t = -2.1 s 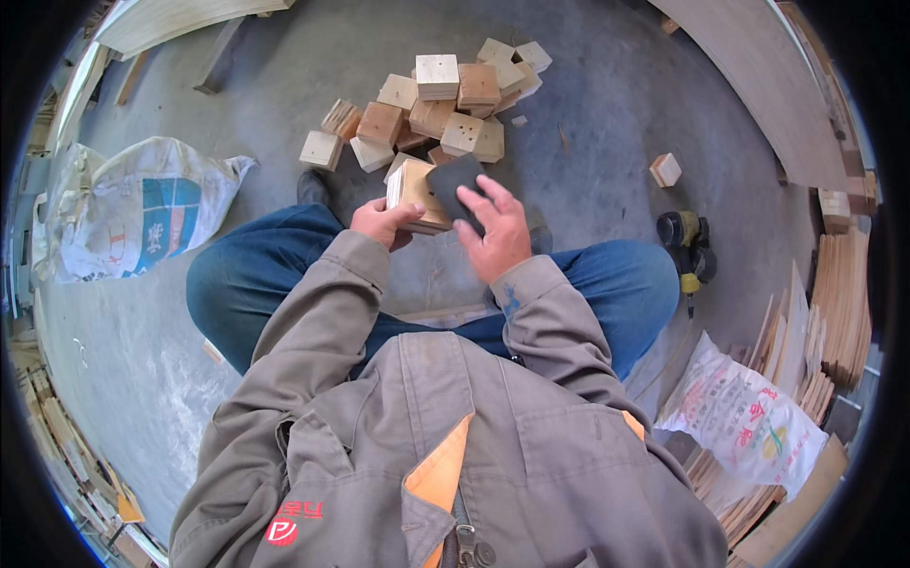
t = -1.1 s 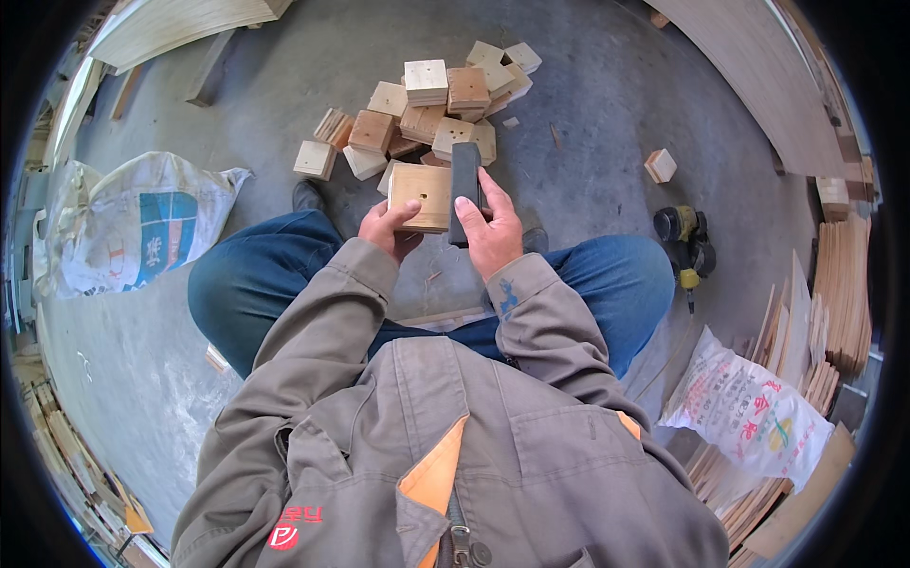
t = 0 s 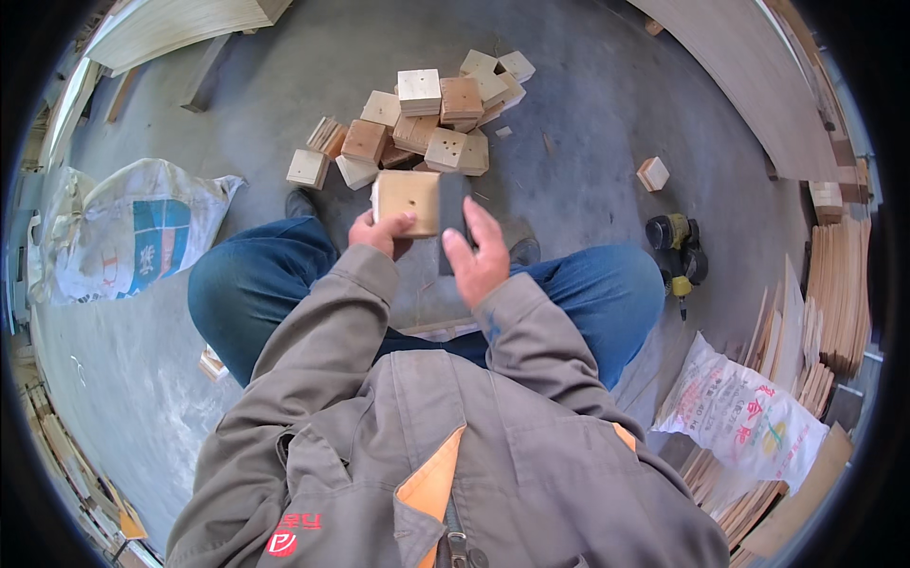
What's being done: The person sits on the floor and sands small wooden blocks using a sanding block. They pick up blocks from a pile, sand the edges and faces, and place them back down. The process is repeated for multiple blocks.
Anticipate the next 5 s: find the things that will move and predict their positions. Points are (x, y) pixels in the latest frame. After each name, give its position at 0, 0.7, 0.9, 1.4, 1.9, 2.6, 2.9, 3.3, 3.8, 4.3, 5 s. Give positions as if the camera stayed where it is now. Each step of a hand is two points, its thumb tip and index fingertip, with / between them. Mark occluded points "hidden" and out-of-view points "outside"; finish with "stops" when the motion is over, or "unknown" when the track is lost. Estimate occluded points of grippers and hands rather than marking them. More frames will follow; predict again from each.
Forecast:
layered plywood block: (407, 203) (427, 218) (400, 198) (402, 200) (435, 224) (387, 206) (399, 209) (404, 214) (398, 211) (405, 218) (395, 216)
dark gray sanding block: (454, 223) (473, 198) (446, 237) (449, 234) (512, 196) (500, 198) (468, 202) (450, 210) (447, 224) (451, 219) (443, 227)
left hand: (406, 214)/(403, 203) (426, 232)/(419, 216) (406, 212)/(403, 200) (405, 214)/(402, 202) (425, 237)/(430, 223) (391, 223)/(349, 176) (383, 202)/(360, 185) (394, 203)/(397, 198) (404, 213)/(397, 205) (407, 217)/(400, 211) (397, 212)/(393, 208)
right hand: (451, 237)/(467, 202) (467, 207)/(482, 182) (450, 246)/(466, 211) (448, 242)/(466, 206) (517, 190)/(527, 175) (502, 192)/(510, 178) (472, 203)/(476, 179) (459, 210)/(457, 186) (445, 235)/(459, 201) (452, 228)/(463, 196) (443, 243)/(456, 206)

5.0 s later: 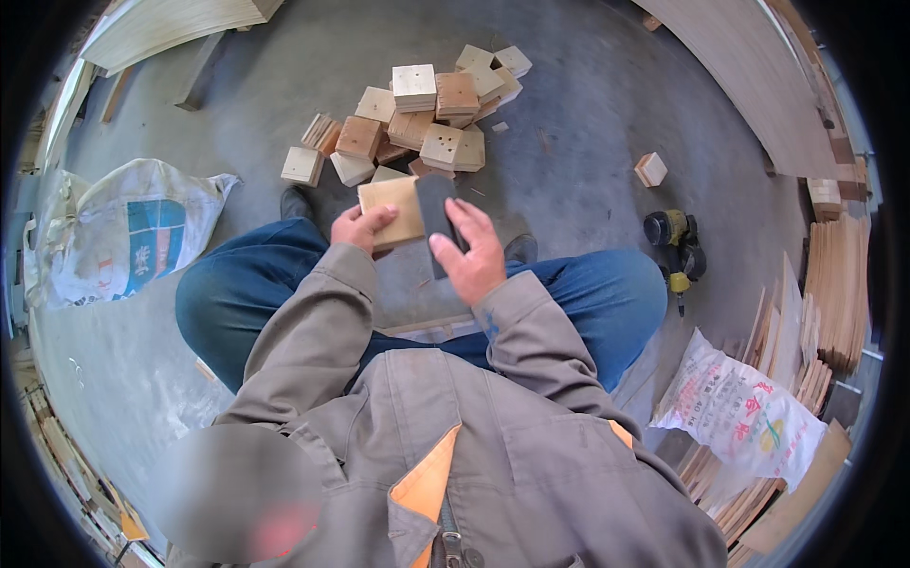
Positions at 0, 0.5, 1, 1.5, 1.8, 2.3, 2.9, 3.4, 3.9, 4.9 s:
layered plywood block: (391, 213) (385, 207) (389, 209) (398, 208) (433, 242) (419, 228) (410, 208) (406, 216) (403, 214) (405, 224)
dark gray sanding block: (439, 224) (435, 230) (441, 228) (448, 225) (487, 200) (480, 200) (483, 198) (453, 212) (451, 210) (456, 200)
left hand: (393, 209)/(389, 205) (392, 207)/(385, 201) (388, 206)/(387, 203) (393, 206)/(390, 201) (425, 236)/(427, 224) (415, 226)/(415, 209) (402, 234)/(376, 178) (381, 201)/(365, 184) (396, 209)/(393, 193) (395, 214)/(399, 198)
right hand: (439, 240)/(453, 203) (433, 247)/(446, 207) (442, 240)/(454, 203) (449, 232)/(456, 201) (486, 196)/(496, 179) (490, 195)/(490, 178) (490, 195)/(490, 177) (462, 210)/(457, 189) (460, 211)/(454, 189) (463, 206)/(464, 180)

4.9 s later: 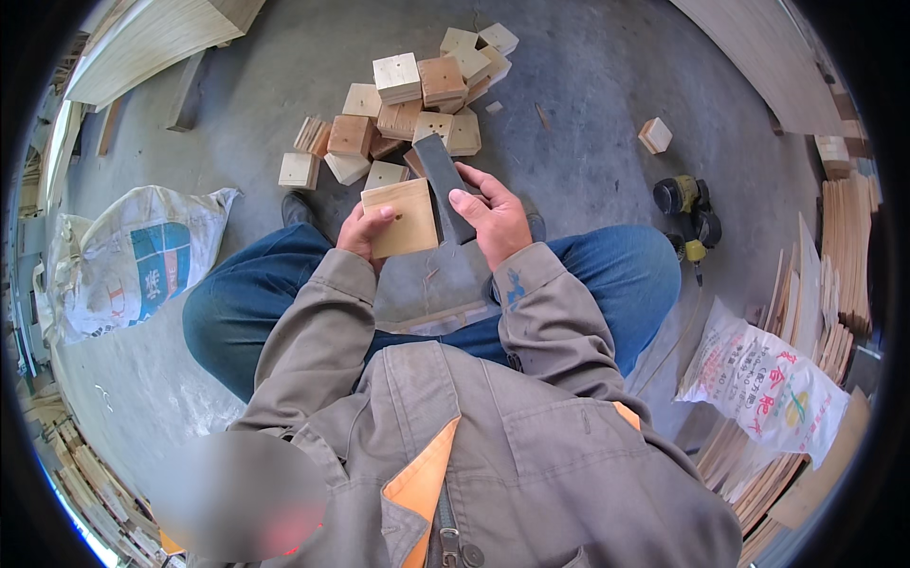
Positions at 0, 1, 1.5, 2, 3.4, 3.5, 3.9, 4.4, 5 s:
layered plywood block: (400, 219) (401, 218) (410, 223) (401, 212) (377, 202) (375, 200) (383, 204) (376, 201) (397, 204)
dark gray sanding block: (446, 189) (442, 192) (448, 187) (444, 193) (434, 224) (432, 220) (440, 215) (436, 223) (445, 202)
left hand: (388, 211)/(393, 192) (388, 210)/(396, 196) (399, 213)/(400, 203) (392, 205)/(390, 196) (370, 195)/(368, 191) (370, 195)/(366, 192) (382, 199)/(374, 193) (368, 194)/(368, 190) (384, 199)/(387, 193)
right hand: (453, 195)/(453, 167) (444, 202)/(447, 176) (451, 196)/(451, 171) (450, 200)/(449, 173) (434, 243)/(438, 202) (433, 242)/(433, 202) (438, 243)/(438, 203) (437, 241)/(441, 201) (448, 213)/(449, 182)

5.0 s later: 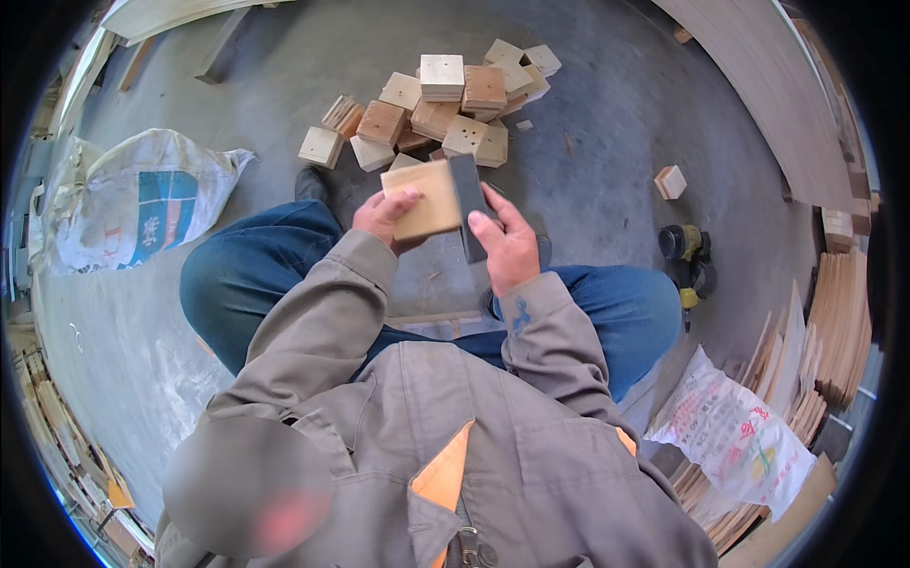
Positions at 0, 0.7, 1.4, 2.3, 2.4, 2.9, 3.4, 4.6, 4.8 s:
layered plywood block: (421, 200) (442, 222) (423, 230) (430, 231) (439, 224) (435, 213) (436, 213) (412, 214) (418, 208)
dark gray sanding block: (471, 207) (503, 194) (456, 220) (469, 226) (492, 220) (487, 215) (485, 215) (474, 195) (493, 197)
left hand: (411, 193)/(411, 188) (439, 216)/(427, 190) (439, 237)/(407, 190) (440, 248)/(418, 189) (442, 241)/(421, 180) (438, 234)/(411, 165) (434, 222)/(413, 167) (398, 200)/(422, 183) (396, 197)/(422, 179)
right hand: (472, 219)/(477, 189) (503, 198)/(512, 176) (460, 233)/(463, 200) (474, 235)/(475, 209) (495, 224)/(503, 203) (499, 204)/(491, 193) (499, 204)/(489, 191) (476, 214)/(491, 176) (493, 209)/(506, 179)

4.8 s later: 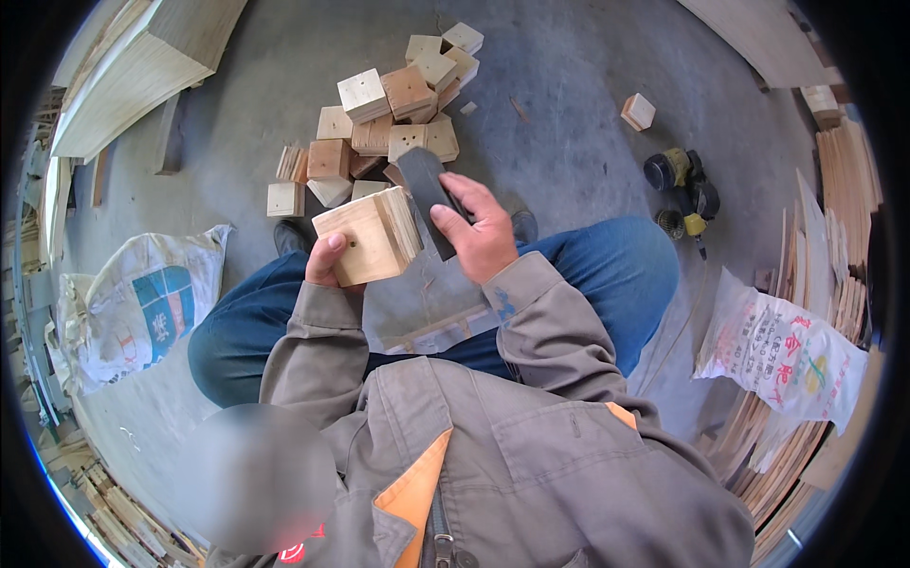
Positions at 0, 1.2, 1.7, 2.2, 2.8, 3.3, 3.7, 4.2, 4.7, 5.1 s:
layered plywood block: (368, 236) (378, 232) (382, 219) (379, 222) (379, 225) (375, 223) (387, 228) (389, 229) (378, 228) (396, 234)
dark gray sanding block: (432, 202) (408, 214) (390, 167) (376, 168) (377, 223) (381, 223) (395, 171) (403, 148) (400, 238) (395, 168)
left hand: (340, 236)/(367, 206) (334, 206)/(377, 194) (334, 203)/(380, 188) (336, 204)/(376, 192) (329, 211)/(376, 195) (325, 211)/(370, 193) (328, 214)/(377, 198) (321, 212)/(381, 192) (324, 208)/(376, 189) (343, 209)/(380, 201)
right hand: (434, 214)/(440, 178) (407, 251)/(413, 199) (395, 205)/(394, 158) (384, 205)/(380, 157) (384, 255)/(375, 208) (390, 259)/(381, 212) (398, 209)/(398, 162) (412, 175)/(419, 132) (412, 276)/(403, 228) (405, 208)/(400, 156)

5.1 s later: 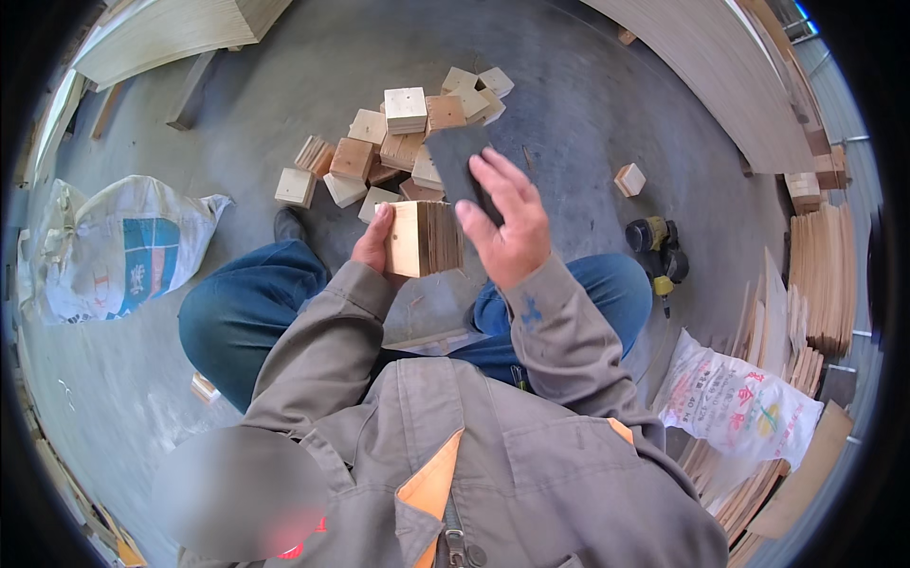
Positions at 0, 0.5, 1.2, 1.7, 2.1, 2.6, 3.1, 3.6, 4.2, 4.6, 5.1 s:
layered plywood block: (422, 239) (420, 245) (422, 256) (423, 258) (427, 250) (407, 211) (402, 209) (411, 221) (414, 217) (417, 219) (410, 214)
dark gray sanding block: (466, 175) (486, 205) (480, 244) (480, 235) (502, 207) (473, 225) (471, 224) (450, 177) (462, 177) (471, 185) (472, 211)
left hand: (382, 203)/(413, 206) (388, 211)/(417, 206) (406, 228)/(423, 213) (406, 228)/(420, 213) (405, 238)/(423, 211) (369, 204)/(393, 184) (363, 198)/(403, 189) (390, 208)/(416, 203) (383, 205)/(412, 198) (388, 207)/(419, 201) (367, 199)/(407, 196)
right hand: (464, 211)/(474, 166) (495, 237)/(494, 198) (494, 259)/(483, 222) (493, 255)/(488, 217) (508, 211)/(507, 192) (486, 229)/(477, 206) (472, 239)/(486, 205) (446, 204)/(453, 171) (459, 205)/(464, 171) (468, 209)/(476, 175) (471, 235)/(482, 197)

